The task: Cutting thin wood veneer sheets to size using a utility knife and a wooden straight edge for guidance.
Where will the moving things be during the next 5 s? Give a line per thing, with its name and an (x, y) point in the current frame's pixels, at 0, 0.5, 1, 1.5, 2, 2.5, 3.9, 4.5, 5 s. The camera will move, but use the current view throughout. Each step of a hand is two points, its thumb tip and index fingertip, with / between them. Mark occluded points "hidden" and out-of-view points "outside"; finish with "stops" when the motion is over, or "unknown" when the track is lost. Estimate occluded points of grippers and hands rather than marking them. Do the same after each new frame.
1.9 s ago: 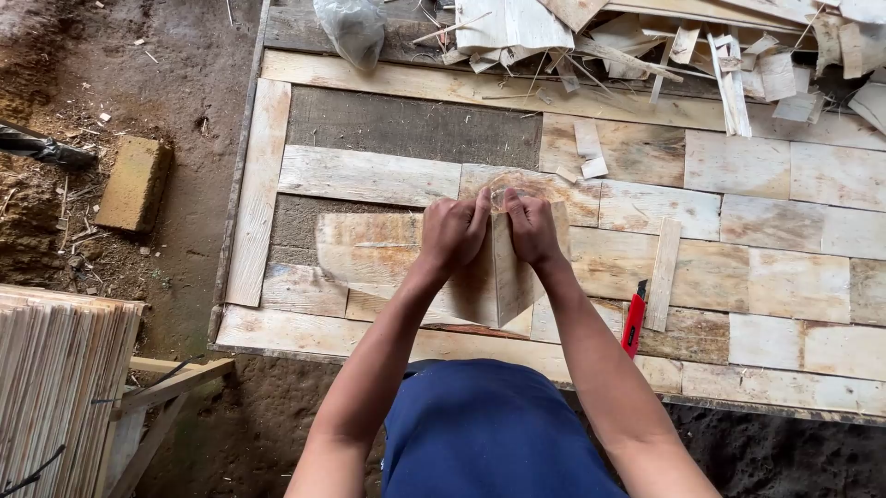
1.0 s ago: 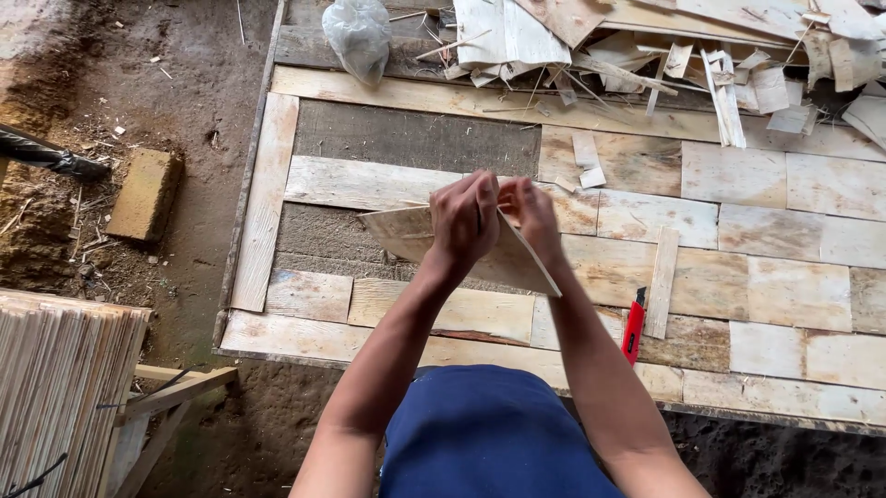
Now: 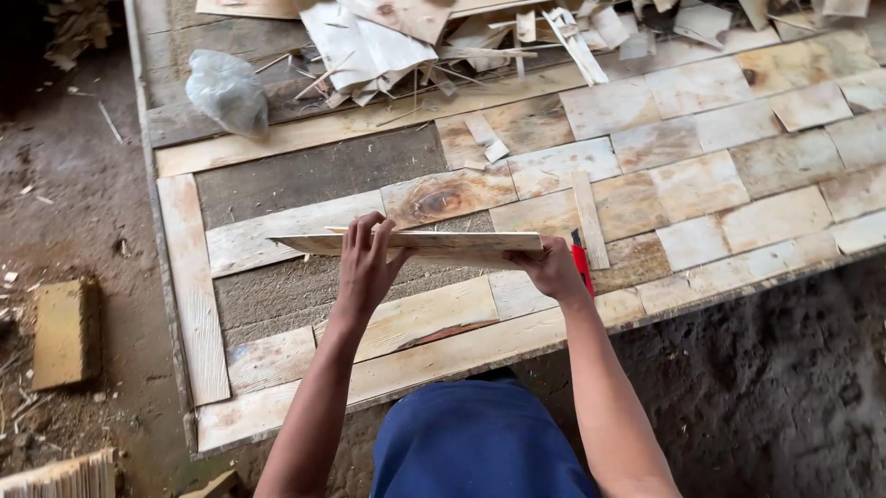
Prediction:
long rough-grained veneer sheet: (408, 246) (408, 221) (423, 190) (489, 194) (509, 212) (505, 214) (485, 216) stops
red utility knife: (581, 263) (581, 263) (581, 263) (581, 263) (581, 263) (587, 263) (577, 244) (530, 191) (528, 186)
left hand: (413, 248)/(392, 225) (429, 238)/(431, 243) (473, 222)/(475, 228) (437, 235)/(450, 206) (445, 257)/(452, 225) (484, 264)/(471, 219) (480, 195)/(475, 194) (480, 198)/(473, 202) (477, 199)/(470, 203)
right hand: (502, 259)/(508, 259) (517, 279)/(512, 247) (530, 236)/(533, 214) (575, 194)/(580, 189) (577, 223)/(585, 229) (576, 260)/(589, 254) (555, 231)/(564, 234) (529, 197)/(533, 209) (525, 195)/(530, 204)

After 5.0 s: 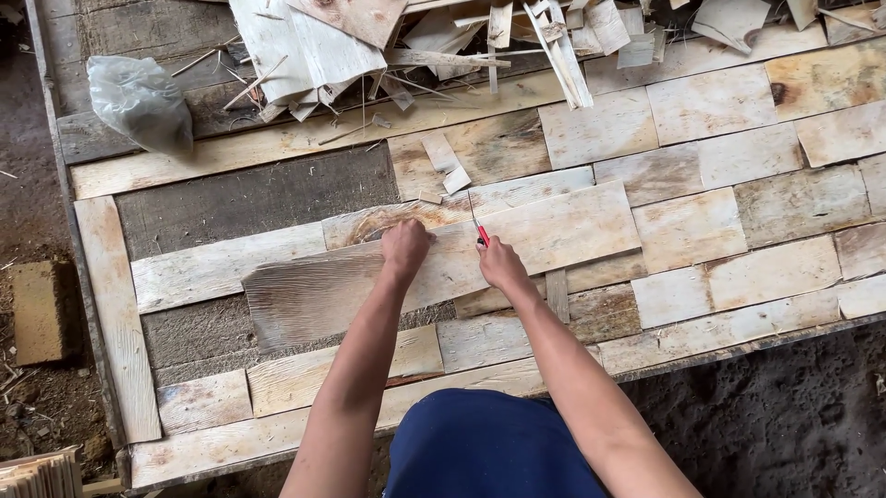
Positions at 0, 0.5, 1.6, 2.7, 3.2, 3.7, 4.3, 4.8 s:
long rough-grained veneer sheet: (439, 267) (439, 266) (438, 266) (438, 265) (369, 278) (368, 283) (395, 274) (352, 286)
short rectangular veneer piece: hidden hidden hidden hidden (559, 238) (561, 244) (549, 232) (662, 241)
red utility knife: (483, 237) (482, 237) (484, 251) (495, 291) (510, 321) (512, 336) stops
left hand: (430, 240)/(422, 243) (430, 241)/(424, 244) (431, 241)/(423, 243) (426, 239)/(421, 245) (429, 239)/(426, 240) (439, 238)/(423, 246) (431, 217)/(422, 242) (426, 225)/(408, 246)
right hand: (478, 249)/(486, 255) (477, 248)/(486, 253) (479, 264)/(489, 270) (489, 308)/(497, 312) (502, 338)/(517, 336) (553, 257)/(537, 263) (546, 247)/(533, 239) (624, 262)/(627, 258)

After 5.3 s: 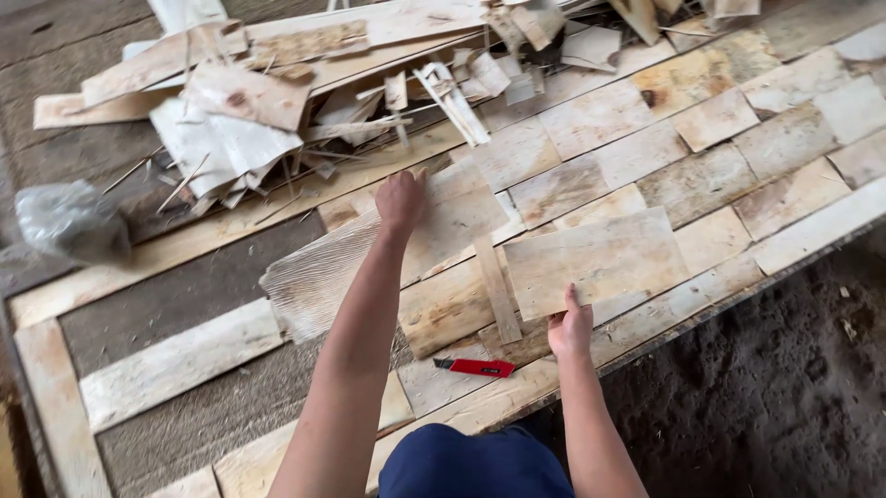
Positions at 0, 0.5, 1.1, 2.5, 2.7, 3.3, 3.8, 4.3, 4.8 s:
long rough-grained veneer sheet: (381, 252) (511, 273) stops
short rectangular veneer piece: (595, 264) (571, 245) (516, 234) (430, 247) (441, 252) (486, 233) (482, 226) (464, 231) (455, 236)
red utility knife: (475, 367) (475, 367) (475, 367) (520, 323) (548, 312) (560, 287) (554, 258) (544, 245) (536, 238)
left hand: (425, 171)/(413, 189) (510, 271)/(505, 250) (503, 295)/(493, 289) (434, 286)/(428, 275) (463, 282)/(440, 277) (522, 261)/(474, 261) (516, 243)/(478, 252) (503, 242)/(461, 254) (494, 246)/(453, 262)
right hand: (572, 287)/(574, 283) (559, 292)/(564, 302) (571, 332)/(578, 327) (517, 346)/(518, 337) (547, 325)/(537, 319) (561, 293)/(572, 308) (555, 262)/(567, 278) (539, 244)/(554, 263) (532, 237)/(550, 253)

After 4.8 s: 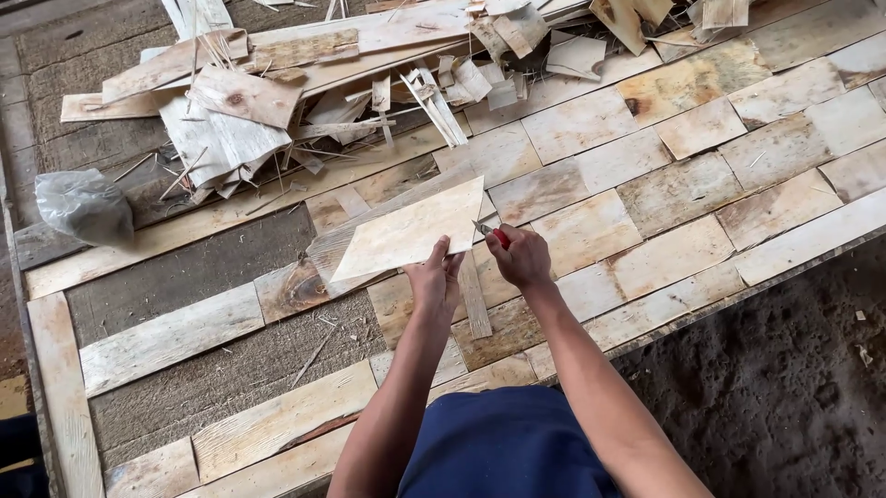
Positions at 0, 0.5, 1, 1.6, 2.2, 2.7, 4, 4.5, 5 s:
short rectangular veneer piece: (413, 230) (397, 216) (403, 229) (415, 295) (434, 298) (442, 301) (425, 319) (447, 346) (445, 294)
red utility knife: (497, 237) (537, 207) (509, 223) (476, 259) (487, 261) (496, 270) (554, 256) (572, 265) (572, 265)
thin wood sliver: (313, 356) (313, 356) (313, 356) (313, 356) (313, 356) (313, 356) (313, 356) (313, 356) (331, 339)
left hand: (445, 239)/(414, 255) (441, 243)/(413, 246) (441, 265)/(443, 289) (417, 207)/(419, 245) (450, 222)/(444, 261) (453, 224)/(457, 258) (373, 242)/(388, 272) (353, 313)/(381, 325) (328, 346)/(324, 338)
right hand: (484, 233)/(506, 250) (529, 196)/(521, 233) (483, 229)/(484, 235) (480, 243)/(464, 285) (471, 258)/(498, 279) (482, 266)/(506, 283) (557, 271)/(565, 255) (515, 309)/(513, 321) (520, 308)/(519, 304)

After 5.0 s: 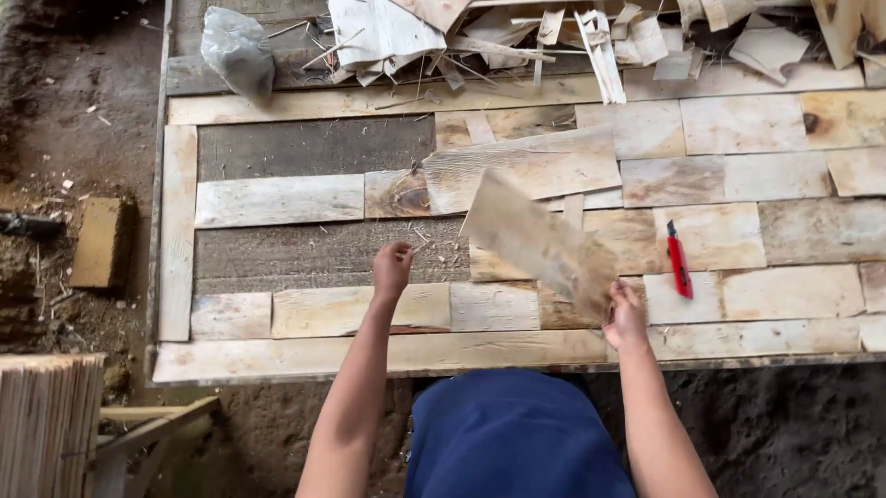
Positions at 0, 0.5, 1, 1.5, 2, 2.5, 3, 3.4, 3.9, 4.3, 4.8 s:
short rectangular veneer piece: (540, 245) (582, 223) (498, 220) (414, 240) (387, 248) stops
thin wood sliver: (418, 249) (433, 222) (448, 195) (463, 169) stops
left hand: (412, 254)/(411, 247) (402, 264)/(401, 261) (442, 152)/(440, 157) (352, 217)/(339, 215) (339, 261)/(317, 239) (340, 260)/(320, 238) (338, 264)/(320, 241) (334, 264)/(319, 244) (333, 270)/(322, 247) (333, 271)/(323, 252) (324, 256)/(311, 241)
right hand: (614, 282)/(614, 278) (626, 301)/(628, 299) (581, 270)/(590, 266) (492, 257)/(500, 247) (460, 257)/(461, 249) (459, 256)/(461, 251) (466, 259)/(466, 255) (463, 262)/(465, 257) stops

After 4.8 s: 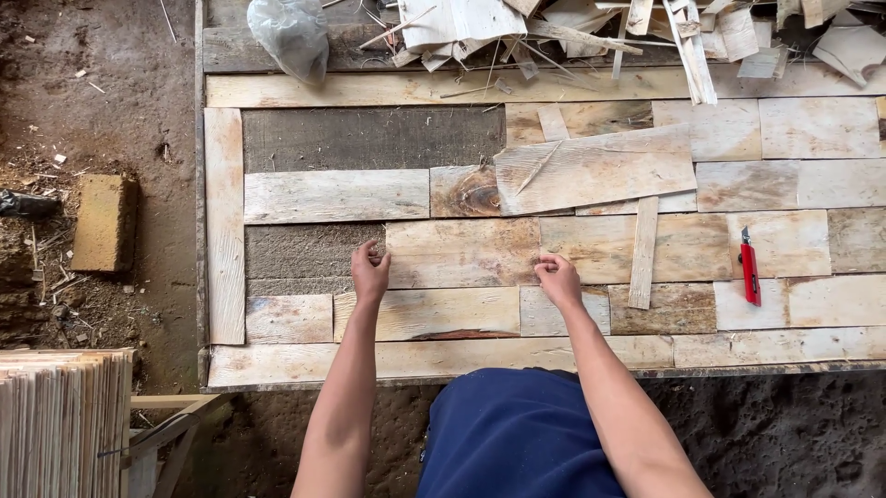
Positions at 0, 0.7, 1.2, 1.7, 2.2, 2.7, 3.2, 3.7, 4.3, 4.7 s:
long rough-grained veneer sheet: (595, 169) (595, 169) (595, 169) (595, 169) (595, 169) (595, 169) (592, 171) (627, 170) (632, 210) (620, 232)
narrow wooden straight edge: (644, 253) (644, 253) (645, 241) (642, 250) (775, 165) (789, 133) stops
thin wood sliver: (539, 167) (539, 167) (539, 167) (539, 167) (551, 154) (600, 113) (632, 114) stops
left hand: (389, 256)/(375, 240) (367, 237)/(352, 219) (426, 249)/(420, 233) (525, 202)/(519, 188) (540, 178)/(539, 169) (593, 118)/(598, 103) (564, 155)/(566, 145) (587, 156)/(586, 146) (589, 215)/(578, 200) (551, 247)/(544, 237)
right hand: (539, 272)/(540, 260) (537, 268)/(542, 260) (618, 282)/(634, 275) (638, 288)/(659, 282) (794, 191)/(806, 191) (681, 215)/(679, 215) (683, 216)/(678, 218) (675, 209)/(671, 213) (670, 229)/(676, 230) (674, 247)/(673, 242)

